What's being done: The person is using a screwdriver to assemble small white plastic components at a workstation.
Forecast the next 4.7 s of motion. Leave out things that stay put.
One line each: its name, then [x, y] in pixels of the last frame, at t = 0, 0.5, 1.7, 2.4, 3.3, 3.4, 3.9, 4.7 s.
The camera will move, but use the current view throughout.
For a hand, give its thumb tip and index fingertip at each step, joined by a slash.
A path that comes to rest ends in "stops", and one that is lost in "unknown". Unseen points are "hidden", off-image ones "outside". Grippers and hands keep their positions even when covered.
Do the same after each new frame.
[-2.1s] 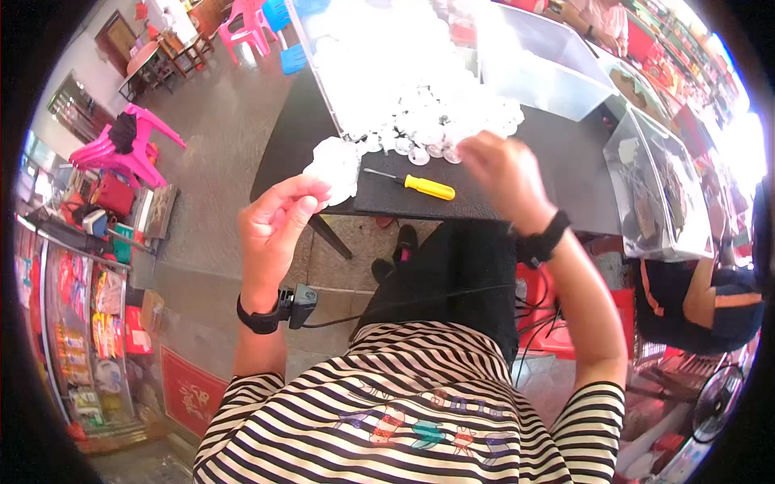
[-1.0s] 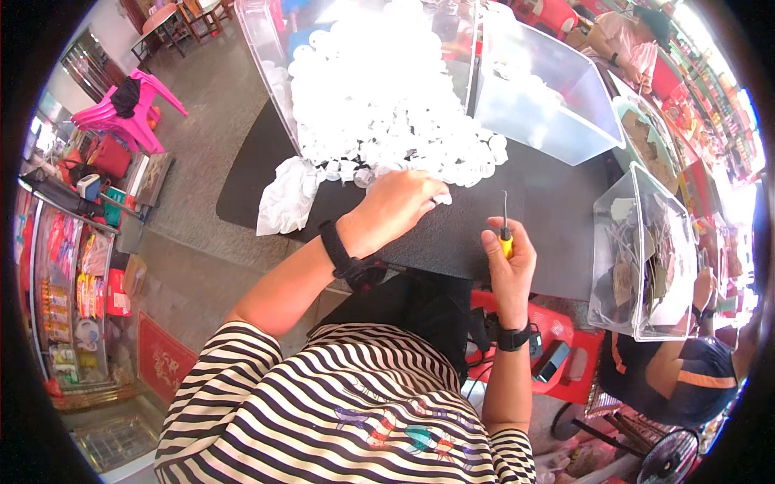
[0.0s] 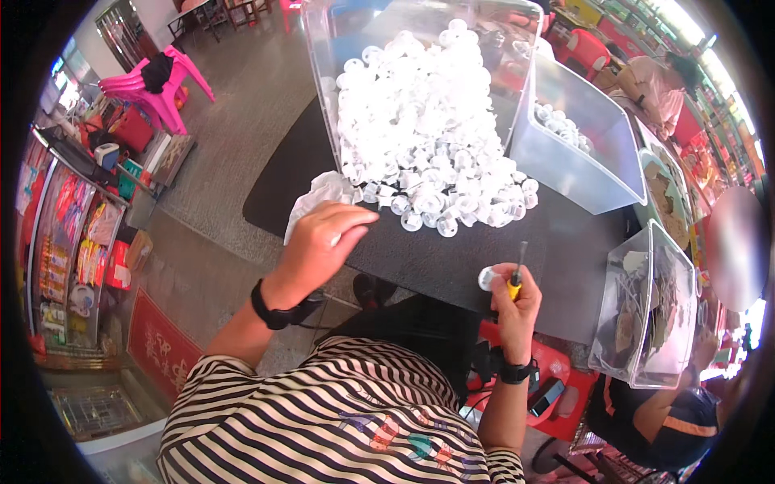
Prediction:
yellow-handled screwdriver: [516, 280] [454, 282] hidden [451, 264] [503, 267] [523, 276] [528, 276] [518, 282]
crumpled white tissue: [317, 197] [315, 206] [333, 196] [335, 230] stops
small round white plastic component: [489, 278] [433, 274] hidden [425, 255] [467, 261] [489, 270] [497, 275] [493, 258]
left hand: [362, 231]/[371, 218] [313, 259]/[327, 235] [330, 245]/[334, 203] [331, 234]/[337, 216] [448, 273]/[462, 235] [470, 278]/[486, 251] [495, 281]/[503, 268] [489, 266]/[497, 250]
right hand: [495, 276]/[493, 274] [446, 278]/[445, 271] [380, 275]/[387, 269] [431, 263]/[429, 261] [471, 270]/[483, 262] [492, 280]/[503, 270] [502, 281]/[506, 268] [516, 285]/[518, 265]

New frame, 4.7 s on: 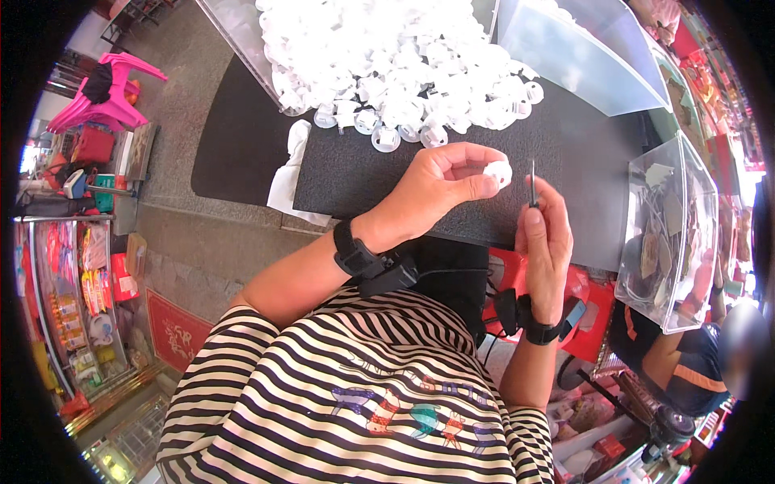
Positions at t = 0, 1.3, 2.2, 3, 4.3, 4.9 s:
yellow-handled screwdriver: [534, 204] [524, 208] [522, 211] [521, 212] [516, 191] [513, 191]
right hand: [532, 208]/[531, 181] [522, 216]/[517, 184] [522, 217]/[514, 188] [520, 217]/[514, 187] [530, 221]/[520, 184] [531, 228]/[519, 192]

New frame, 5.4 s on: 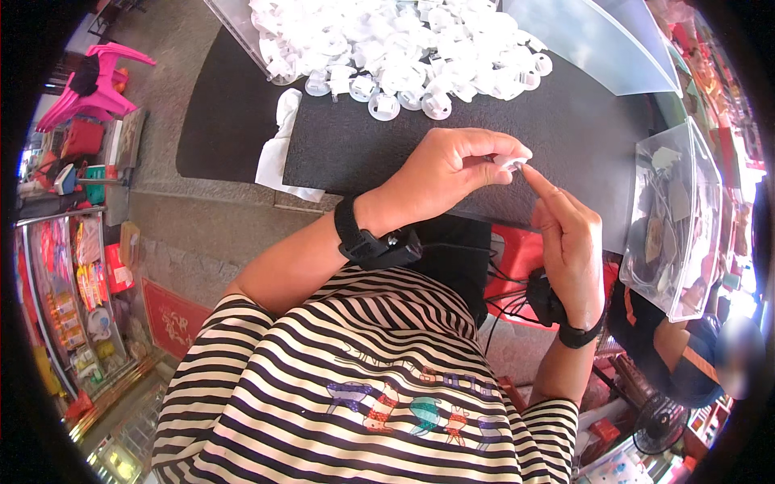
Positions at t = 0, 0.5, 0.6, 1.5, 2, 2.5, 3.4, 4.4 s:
yellow-handled screwdriver: [521, 169] [529, 190] [539, 199] [525, 179] [520, 180] [521, 182] [519, 182] [527, 176]
left hand: [508, 178]/[521, 152] [506, 183]/[520, 161] [509, 175]/[521, 156] [505, 167]/[524, 137] [504, 174]/[524, 145] unknown
right hand: [545, 208]/[532, 167] [542, 212]/[528, 178] [543, 215]/[528, 183] [535, 213]/[533, 177] [532, 219]/[529, 183] [532, 219]/[532, 184] [529, 217]/[527, 182] [537, 218]/[536, 177]

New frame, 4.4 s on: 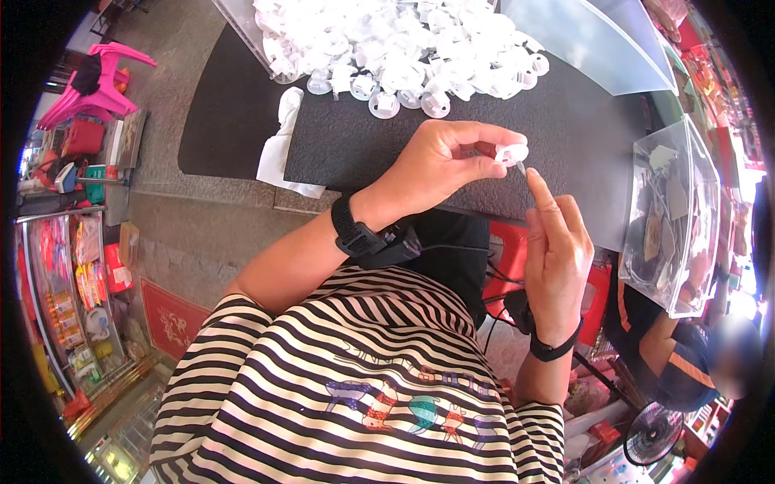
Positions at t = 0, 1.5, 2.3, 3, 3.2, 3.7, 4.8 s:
yellow-handled screwdriver: [524, 173] [530, 195] [525, 188] [531, 205] [536, 213] [529, 210] [521, 194]
left hand: [501, 171]/[518, 142] [499, 156]/[512, 135] stops

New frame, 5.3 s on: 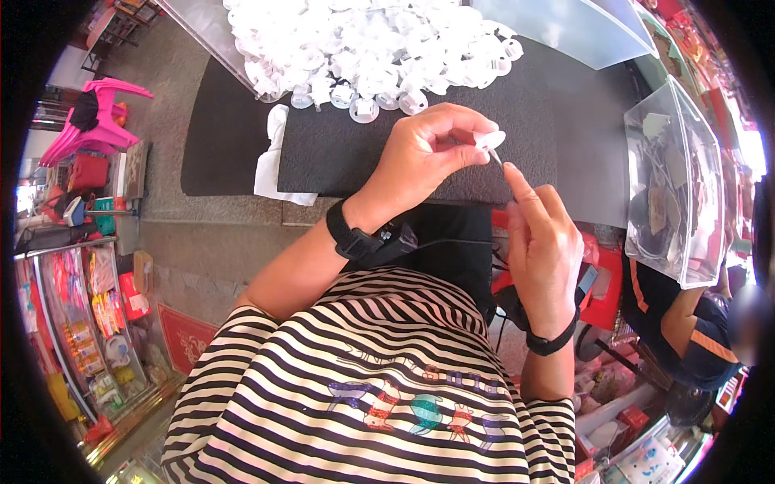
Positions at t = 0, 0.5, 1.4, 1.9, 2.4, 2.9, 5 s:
yellow-handled screwdriver: [499, 162] [490, 164] outside [543, 57] [519, 142] [536, 142] [500, 146]
small round white plastic component: [512, 50] [512, 50] [512, 50] [526, 64] [479, 140] [489, 132] [481, 132]
left hand: [481, 156]/[490, 129] [482, 169]/[493, 144] [478, 153]/[489, 113] [478, 152]/[491, 113] [478, 152]/[486, 124] stops
right hand: [517, 208]/[511, 171] [517, 206]/[502, 168] outside [530, 58]/[531, 53] [487, 149]/[492, 142] [495, 138]/[502, 139] [518, 182]/[510, 147]

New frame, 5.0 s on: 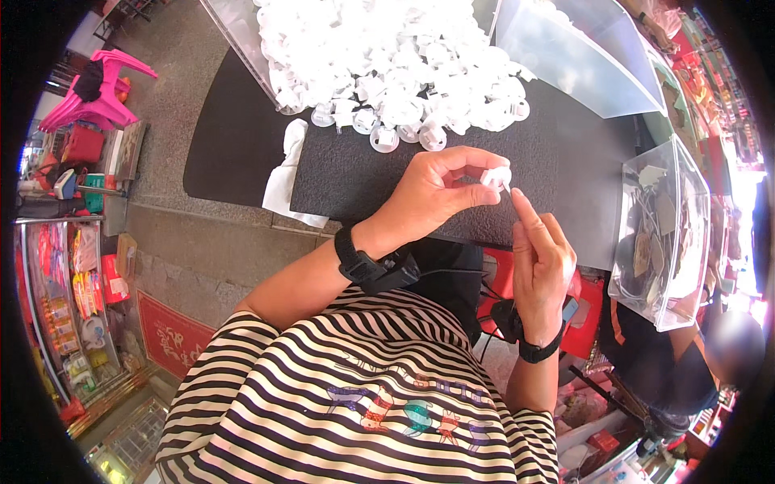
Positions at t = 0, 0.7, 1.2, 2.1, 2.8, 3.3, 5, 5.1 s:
yellow-handled screwdriver: [509, 191] [526, 202] [538, 209] [511, 205] [520, 206] [527, 206] [510, 201] [510, 201]
small round white plastic component: [495, 178] [501, 200] [507, 196] [504, 192] [503, 200] [502, 190] stops
left hand: [495, 195]/[502, 166] [498, 217]/[510, 192] [499, 209]/[513, 183] [499, 207]/[511, 177] [494, 212]/[507, 190] [496, 204]/[508, 177] stops
right hand: [521, 226]/[518, 193] [532, 235]/[516, 202] [513, 215]/[531, 163] [528, 242]/[522, 209] [524, 249]/[512, 208] [534, 244]/[533, 209] [528, 239]/[520, 205] [529, 240]/[521, 205]

